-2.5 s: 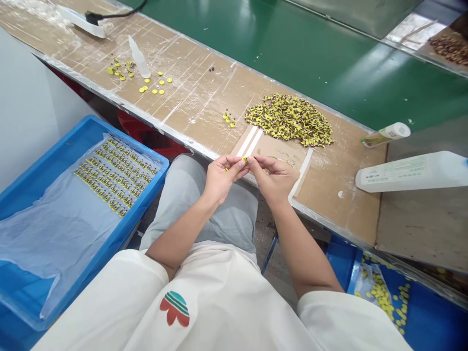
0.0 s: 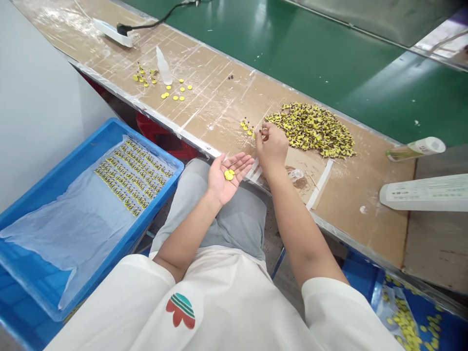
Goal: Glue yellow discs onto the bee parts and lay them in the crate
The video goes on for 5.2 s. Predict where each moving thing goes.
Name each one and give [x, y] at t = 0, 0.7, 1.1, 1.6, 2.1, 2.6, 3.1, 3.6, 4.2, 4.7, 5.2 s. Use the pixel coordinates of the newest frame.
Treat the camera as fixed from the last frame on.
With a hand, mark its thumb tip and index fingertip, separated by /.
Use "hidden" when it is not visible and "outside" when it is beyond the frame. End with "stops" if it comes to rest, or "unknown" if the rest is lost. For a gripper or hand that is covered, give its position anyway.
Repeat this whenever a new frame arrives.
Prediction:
yellow disc: [230, 175] [228, 174] [234, 177] [263, 176] [272, 180] [277, 182] [264, 169] stops
yellow and black bee part: hidden hidden hidden hidden hidden hidden [326, 155] [326, 155] [334, 161] [338, 164] [324, 171]
yellow disc: [227, 175] [226, 175] [232, 178] [243, 184] [246, 185] [248, 185] stops
left hand: [228, 153]/[243, 155] [224, 153]/[239, 154] [229, 155]/[248, 153] [257, 169]/[266, 168] [275, 181]/[275, 176] [280, 183]/[286, 180] [263, 171]/[265, 163] stops
right hand: [259, 132]/[263, 125] [252, 145]/[255, 136] [239, 180]/[237, 171] [267, 176]/[268, 170] [276, 181]/[276, 173] [282, 187]/[281, 175] [329, 154]/[335, 152] [322, 158]/[328, 153] [335, 164]/[332, 161] [341, 167]/[342, 165] [329, 171]/[332, 168]

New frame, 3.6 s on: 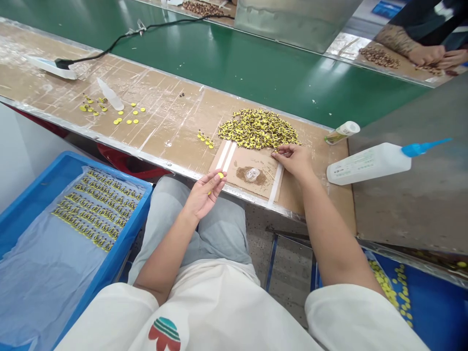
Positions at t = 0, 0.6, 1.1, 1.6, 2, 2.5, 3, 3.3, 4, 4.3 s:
yellow disc: [221, 175] [222, 175] [222, 176] [222, 176] [220, 176] [219, 176] [220, 175] [221, 176] [228, 181] [228, 181]
yellow and black bee part: [275, 152] [282, 156] [285, 158] [269, 168] [257, 171] [258, 170] [258, 172] [259, 172] [233, 182] [231, 182]
left hand: [219, 177]/[220, 170] [221, 179]/[222, 171] [220, 178]/[221, 171] [220, 179]/[222, 171] [218, 179]/[220, 171] [218, 178]/[220, 171] [218, 178]/[220, 170] [218, 177]/[220, 171] [226, 182]/[229, 177] [226, 182]/[229, 178]
right hand: [273, 155]/[278, 150] [284, 159]/[282, 156] [288, 161]/[290, 158] [273, 168]/[277, 163] [260, 173]/[262, 170] [263, 172]/[265, 168] [261, 174]/[262, 169] [264, 172]/[267, 167] [239, 181]/[243, 176] [237, 182]/[242, 176]

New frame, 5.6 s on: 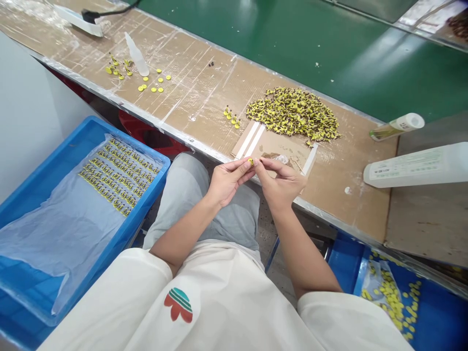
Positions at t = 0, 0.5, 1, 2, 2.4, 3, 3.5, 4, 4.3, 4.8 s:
yellow disc: [251, 161] [247, 159] [241, 158] [235, 135] [233, 130] stops
yellow and black bee part: [252, 161] [248, 159] [242, 157] [238, 133] [236, 131] stops
yellow disc: hidden hidden hidden [210, 167] [210, 168] [211, 166] [220, 170] [223, 175] [247, 182] [260, 174]
yellow disc: hidden hidden hidden [208, 166] [207, 166] [208, 165] [216, 169] [221, 174] [230, 180] hidden
left hand: [251, 164]/[254, 158] [250, 163]/[251, 157] [245, 161]/[245, 155] [210, 144]/[222, 145] [208, 147]/[222, 145] [203, 147]/[221, 143] [212, 149]/[230, 147] [219, 154]/[236, 150] [238, 160]/[252, 159] [258, 172]/[262, 166]
right hand: [259, 162]/[261, 159] [254, 160]/[256, 156] [246, 157]/[248, 154] [242, 132]/[244, 131] [234, 131]/[237, 126] [217, 168]/[220, 155] [222, 177]/[223, 166] [231, 185]/[227, 181] [256, 192]/[252, 191] [262, 182]/[265, 175]

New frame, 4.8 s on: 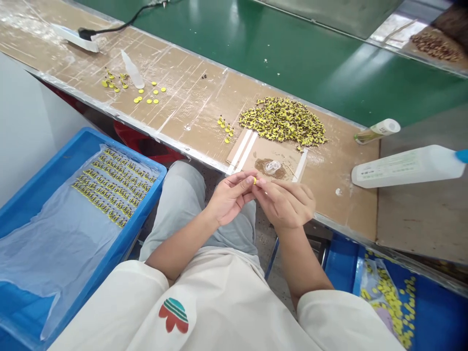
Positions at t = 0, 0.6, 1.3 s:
yellow disc: [254, 180] [254, 174] [248, 167]
left hand: [252, 179]/[256, 172] [256, 178]/[257, 170] [248, 170]/[248, 161]
right hand: [257, 188]/[259, 182] [259, 185]/[259, 177] [296, 150]/[295, 149]

